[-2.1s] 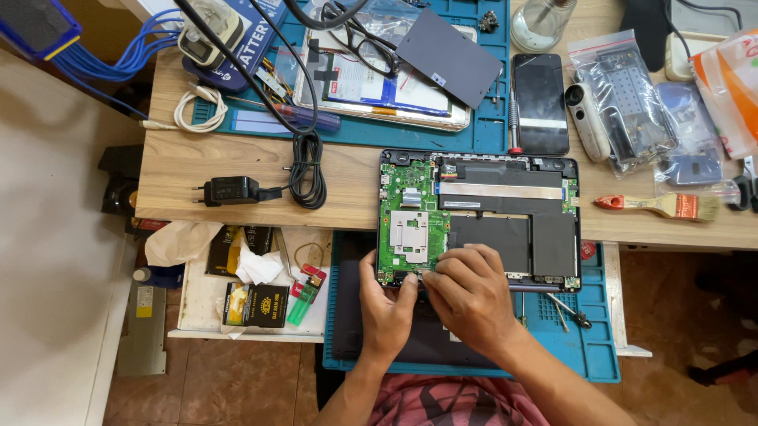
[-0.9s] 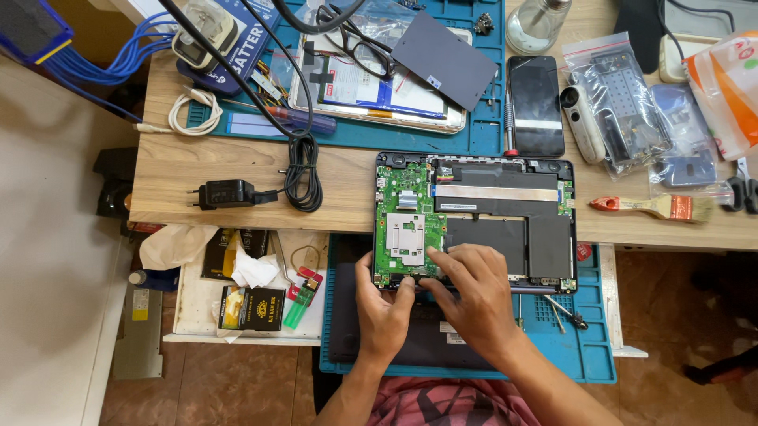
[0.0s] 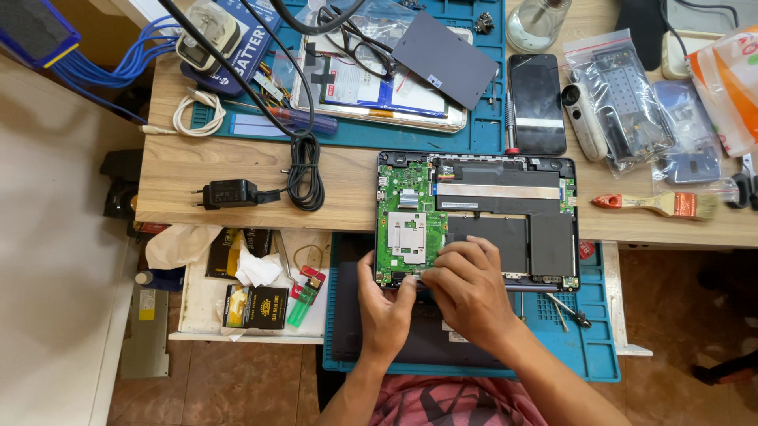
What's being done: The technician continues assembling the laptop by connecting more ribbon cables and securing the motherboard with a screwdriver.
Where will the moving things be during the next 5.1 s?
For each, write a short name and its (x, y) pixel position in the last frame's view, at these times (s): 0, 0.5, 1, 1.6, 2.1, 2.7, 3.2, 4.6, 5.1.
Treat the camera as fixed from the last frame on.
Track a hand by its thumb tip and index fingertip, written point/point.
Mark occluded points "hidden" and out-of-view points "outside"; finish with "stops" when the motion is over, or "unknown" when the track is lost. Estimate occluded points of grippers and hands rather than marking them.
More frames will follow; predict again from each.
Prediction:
left hand: (410, 276)/(388, 252) (409, 276)/(388, 250) (410, 277)/(388, 251) (410, 275)/(392, 261) (414, 274)/(391, 255) (413, 271)/(393, 258) (416, 271)/(393, 250) (418, 269)/(394, 258) (425, 263)/(396, 256)
right hand: (427, 274)/(425, 279) (425, 280)/(425, 257) (421, 271)/(429, 271) (420, 268)/(430, 275) (432, 269)/(430, 267) (424, 268)/(429, 272) (436, 275)/(430, 256) (452, 282)/(449, 278) (450, 283)/(449, 279)

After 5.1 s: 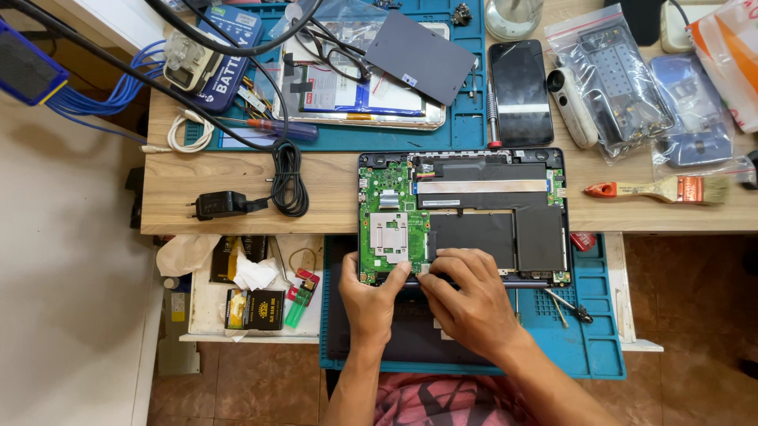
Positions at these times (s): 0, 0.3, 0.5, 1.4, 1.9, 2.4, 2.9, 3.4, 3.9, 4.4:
left hand: (406, 263)/(379, 256) (407, 258)/(378, 242) (405, 253)/(384, 244) (364, 257)/(355, 233) (364, 265)/(352, 239) (377, 160)/(390, 151) (389, 162)/(394, 161) (394, 161)/(395, 166) (395, 159)/(398, 163) (398, 163)/(399, 162)
right hand: (424, 283)/(423, 279) (423, 284)/(422, 279) (428, 288)/(425, 283) (566, 284)/(587, 256) (547, 281)/(568, 249) (569, 265)/(579, 246) (550, 254)/(554, 235) (529, 273)/(530, 254) (523, 273)/(525, 251) (522, 270)/(525, 249)

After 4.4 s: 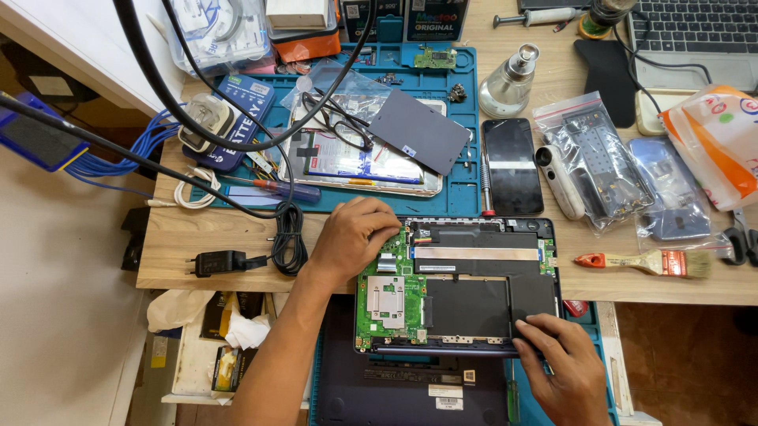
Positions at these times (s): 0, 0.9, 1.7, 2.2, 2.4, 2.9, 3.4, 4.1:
left hand: (397, 230)/(399, 230) (397, 227)/(397, 230) (396, 225)/(393, 234) (383, 219)/(389, 230) (393, 218)/(401, 229) (392, 230)/(389, 212) (391, 230)/(394, 226) (390, 229)/(396, 226)
right hand: (519, 342)/(521, 321) (517, 339)/(518, 321) (516, 337)/(517, 322) (515, 336)/(517, 322) (516, 338)/(517, 321) (480, 321)/(474, 293) (416, 240)/(405, 236) (425, 239)/(403, 237)

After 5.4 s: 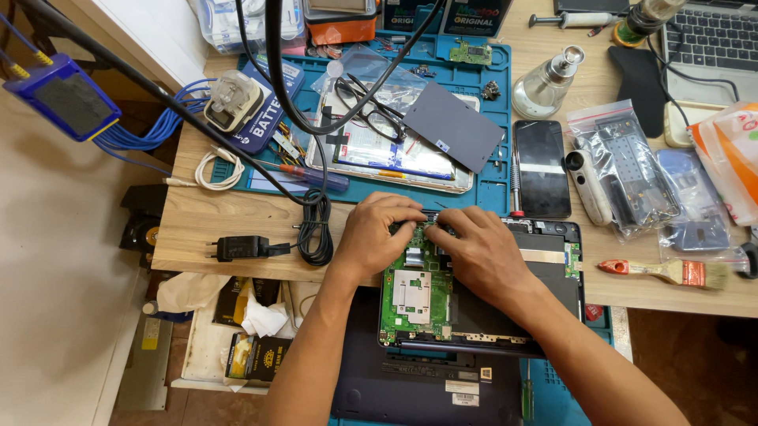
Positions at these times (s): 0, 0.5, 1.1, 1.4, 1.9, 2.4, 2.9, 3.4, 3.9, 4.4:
left hand: (412, 223)/(424, 220) (401, 219)/(419, 216) (404, 220)/(419, 218) (403, 220)/(418, 219) (404, 220)/(419, 218) (405, 219)/(420, 217) (409, 227)/(422, 219) (403, 231)/(421, 213) (413, 272)/(412, 267) (421, 268)/(413, 264)
right hand: (456, 236)/(430, 230) (454, 230)/(429, 232) (452, 227)/(425, 230) (450, 227)/(426, 225) (446, 226)/(424, 229) (456, 226)/(432, 230) (456, 232)/(433, 236) (421, 268)/(421, 256) (426, 256)/(425, 255) (429, 259)/(428, 257)

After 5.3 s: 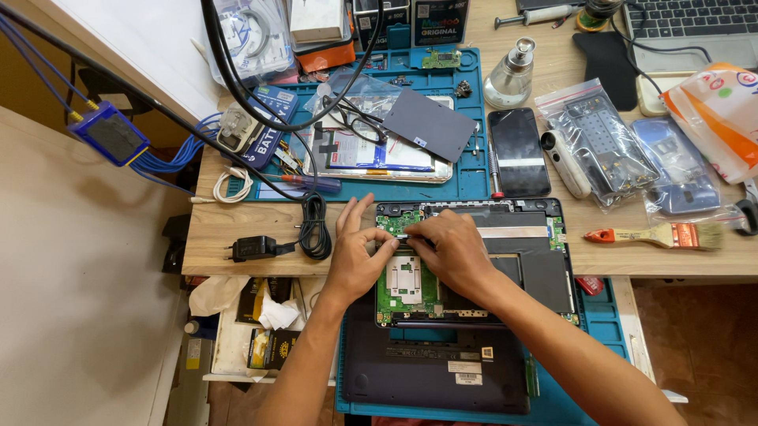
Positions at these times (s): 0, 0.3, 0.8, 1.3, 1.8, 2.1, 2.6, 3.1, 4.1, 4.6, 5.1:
right hand: (412, 241)/(407, 234) (411, 240)/(407, 239) (411, 245)/(407, 245) (411, 245)/(408, 244) (411, 245)/(408, 245) (411, 243)/(410, 243) (415, 237)/(411, 238) (416, 241)/(415, 245) (427, 247)/(409, 249) (429, 252)/(410, 246) (422, 257)/(406, 253)

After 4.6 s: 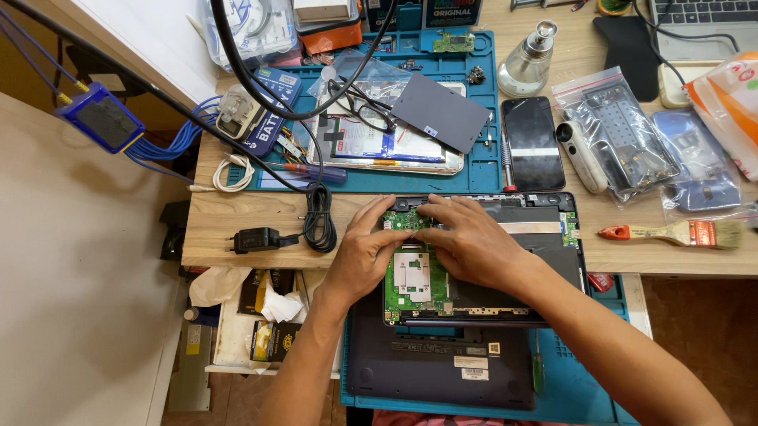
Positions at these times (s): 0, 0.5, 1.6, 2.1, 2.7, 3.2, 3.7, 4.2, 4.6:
left hand: (402, 238)/(415, 230) (403, 238)/(415, 233) (401, 240)/(415, 238) (398, 241)/(414, 242) (399, 238)/(411, 233) (411, 234)/(406, 210) (414, 232)/(404, 204) (426, 233)/(412, 201) (427, 231)/(411, 201)
right hand: (439, 246)/(419, 239) (431, 251)/(415, 247) (436, 240)/(418, 243) (438, 249)/(415, 252) (467, 240)/(432, 231) (591, 291)/(583, 268) (571, 311)/(591, 271) (573, 306)/(594, 268) (568, 289)/(591, 250)

